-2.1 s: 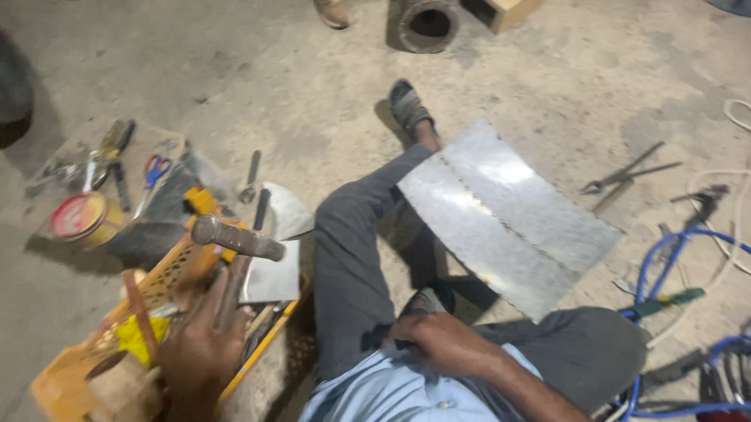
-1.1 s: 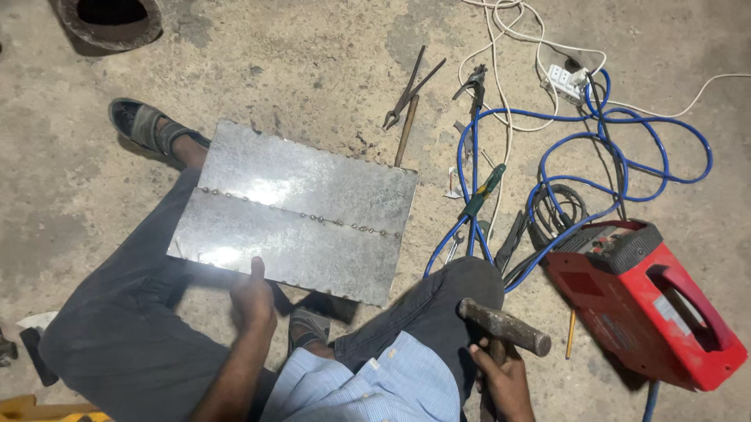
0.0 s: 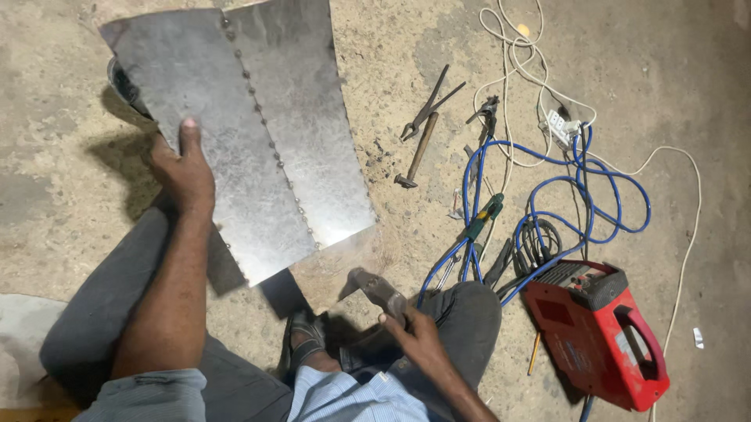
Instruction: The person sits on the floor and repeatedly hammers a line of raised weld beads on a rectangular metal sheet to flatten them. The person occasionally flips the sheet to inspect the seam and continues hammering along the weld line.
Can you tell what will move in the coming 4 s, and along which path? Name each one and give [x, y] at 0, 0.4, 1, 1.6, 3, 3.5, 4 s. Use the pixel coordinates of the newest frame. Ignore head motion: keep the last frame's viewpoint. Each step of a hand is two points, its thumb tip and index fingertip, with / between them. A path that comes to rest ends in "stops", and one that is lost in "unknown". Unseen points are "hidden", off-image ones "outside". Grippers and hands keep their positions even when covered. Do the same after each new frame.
large hammer with wooden handle: [387, 307] [376, 266] [378, 297] [465, 292] [383, 252] [374, 263] [397, 267]
metal sheet with weld seam: [261, 131] [319, 150] [301, 130] [302, 124] [313, 136] [304, 131] [310, 134]
left hand: [193, 123]/[181, 121] [266, 136]/[239, 135] [267, 151]/[239, 162] [274, 153]/[250, 160] [279, 152]/[250, 163] [267, 144]/[242, 152] [277, 150]/[246, 158]
right hand: [383, 317]/[388, 308] [381, 282]/[376, 291] [372, 310]/[377, 302] [421, 295]/[416, 266] [378, 273]/[387, 267] [376, 278]/[381, 261] [381, 273]/[385, 274]

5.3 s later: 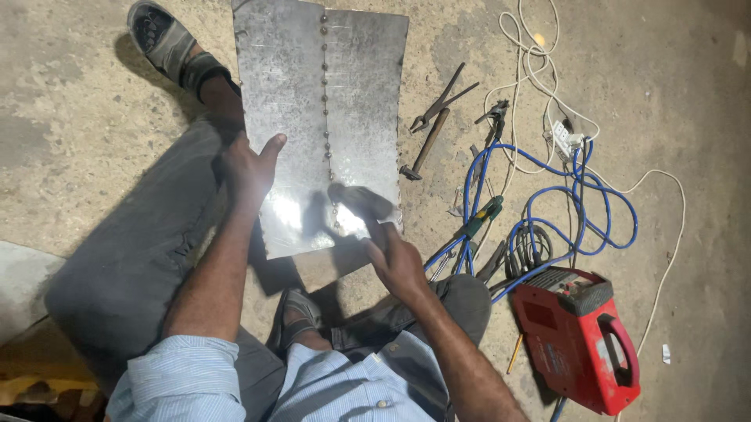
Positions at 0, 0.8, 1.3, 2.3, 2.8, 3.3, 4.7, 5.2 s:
large hammer with wooden handle: [370, 219] [441, 235] [396, 244] [429, 236] [371, 227] [466, 276] [391, 225] [380, 233]
metal sheet with weld seam: [325, 129] [318, 121] [324, 124] [328, 149] [332, 151] [328, 156] [316, 131] [314, 122]
left hand: [284, 140]/[257, 144] [275, 135]/[247, 142] [277, 126]/[246, 129] [287, 163]/[260, 161] [287, 164]/[266, 153] [282, 164]/[264, 151] [269, 149]/[250, 141] [262, 130]/[241, 128]
right hand: [363, 246]/[380, 222] [412, 262]/[419, 268] [384, 272]/[392, 276] [429, 262]/[420, 258] [378, 250]/[379, 247] [410, 258]/[411, 245] [383, 259]/[389, 258] [375, 261]/[387, 253]

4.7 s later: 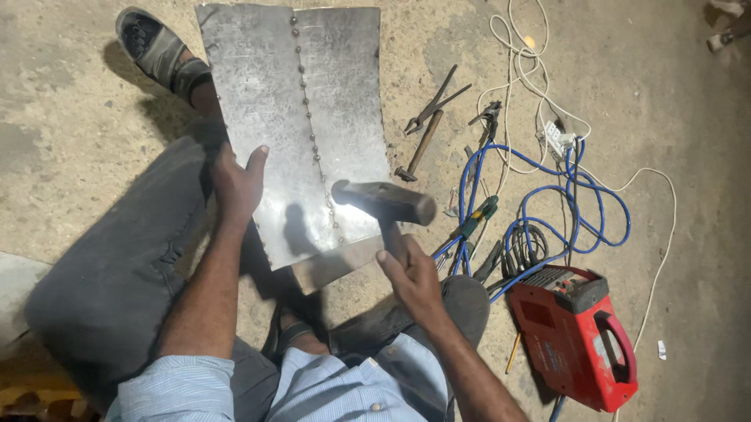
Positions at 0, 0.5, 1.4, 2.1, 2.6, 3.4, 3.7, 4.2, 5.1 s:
large hammer with wooden handle: [387, 220] [377, 229] [412, 242] [351, 279] [394, 373] [394, 373] [394, 373] [394, 373] [337, 280]
metal sheet with weld seam: [311, 131] [308, 122] [294, 111] [302, 108] [427, 214] [374, 248] [388, 246] [429, 221] [414, 156]
left hand: [264, 149]/[245, 142] [257, 131]/[236, 129] [253, 142]/[231, 136] [229, 113]/[219, 119] [420, 256]/[410, 244] [342, 308]/[320, 250] [309, 300]/[292, 255] [306, 296]/[302, 257] [332, 132]/[288, 129]
right hand: [380, 255]/[386, 254] [372, 258]/[384, 251] [404, 279]/[413, 258] [348, 325]/[352, 316] [448, 315]/[426, 269] [428, 305]/[428, 301] [440, 300]/[440, 299] [459, 259]/[457, 253] [336, 313]/[331, 313]

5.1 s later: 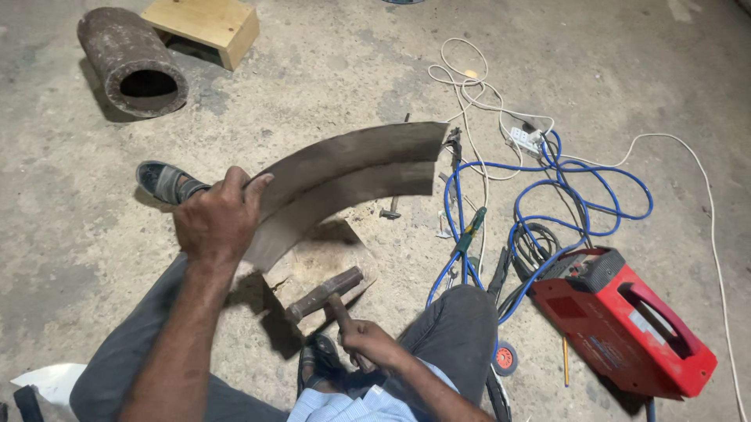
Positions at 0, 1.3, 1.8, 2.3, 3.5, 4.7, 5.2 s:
large hammer with wooden handle: [334, 307] [392, 295] [395, 300] [357, 269] [413, 266] [346, 232] [348, 220]
metal sheet with weld seam: [331, 182] [282, 271] [294, 256] [313, 253] [321, 246] [323, 232] [327, 233]
left hand: [267, 186]/[240, 195] [169, 290]/[125, 285] [235, 303]/[239, 301] [211, 293]/[186, 281] [284, 288]/[266, 299] [295, 279]/[277, 283] [292, 276]/[275, 282]
right hand: [346, 339]/[344, 341] [401, 332]/[411, 325] [405, 337]/[412, 328] [362, 298]/[378, 292] [419, 287]/[422, 296] [362, 244]/[366, 257] [348, 229]/[354, 234]

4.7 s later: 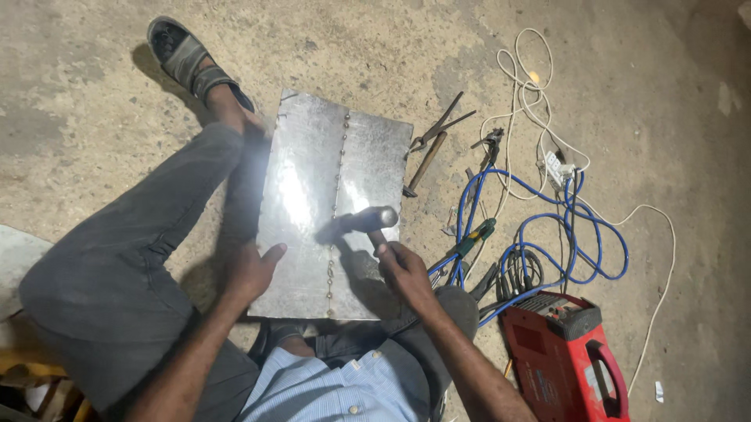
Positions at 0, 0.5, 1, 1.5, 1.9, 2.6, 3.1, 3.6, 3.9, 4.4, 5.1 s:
large hammer with wooden handle: [372, 231] [389, 229] [558, 283] [501, 209] [376, 227] [400, 208] [371, 222] [375, 225] [436, 223] [401, 210] [400, 221]
metal sheet with weld seam: [334, 205] [339, 209] [333, 195] [330, 194] [330, 207] [335, 189] [334, 174] [337, 174] [330, 170] [336, 172] [321, 194]
left hand: [284, 244]/[260, 238] [282, 242]/[258, 238] [269, 226]/[248, 227] [272, 236]/[250, 230] [269, 241]/[243, 237] [270, 226]/[253, 226] [270, 214]/[254, 225] [271, 222]/[253, 231] [264, 212]/[252, 223] [264, 207]/[251, 223] [252, 232]/[235, 249]
right hand: [381, 246]/[375, 257] [378, 231]/[377, 233] [470, 273]/[456, 243] [471, 238]/[456, 228] [371, 244]/[380, 227] [389, 235]/[395, 227] [366, 247]/[376, 236] [371, 240]/[378, 226] [410, 250]/[416, 225] [390, 246]/[403, 249] [386, 247]/[403, 252]

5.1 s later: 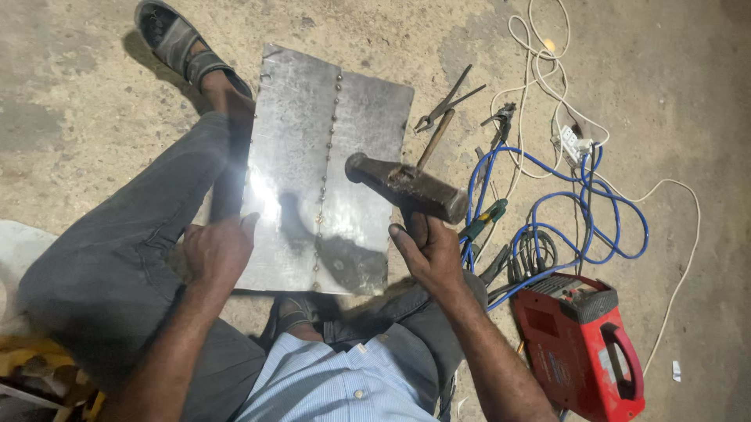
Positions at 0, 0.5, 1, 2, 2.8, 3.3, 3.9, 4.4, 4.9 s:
large hammer with wooden handle: [408, 204] [359, 234] [590, 236] [379, 211] [440, 204] [390, 226] [376, 243] [433, 224] [429, 230]
metal sheet with weld seam: [326, 176] [327, 196] [331, 207] [332, 216] [337, 224] [351, 219] [335, 209] [346, 209] [348, 207]
left hand: [257, 214]/[240, 232] [253, 202]/[234, 175] [272, 208]/[250, 168] [277, 196]/[263, 165] [304, 186]/[283, 160] [307, 181]/[280, 148] [243, 164]/[187, 136] [256, 170]/[244, 165] [261, 168]/[249, 160]
right hand: [394, 231]/[411, 236] [363, 261]/[376, 253] [539, 283]/[486, 231] [380, 235]/[391, 227] [421, 242]/[424, 234] [381, 257]/[396, 253] [373, 264]/[376, 254] [398, 226]/[390, 223] [412, 240]/[406, 237]

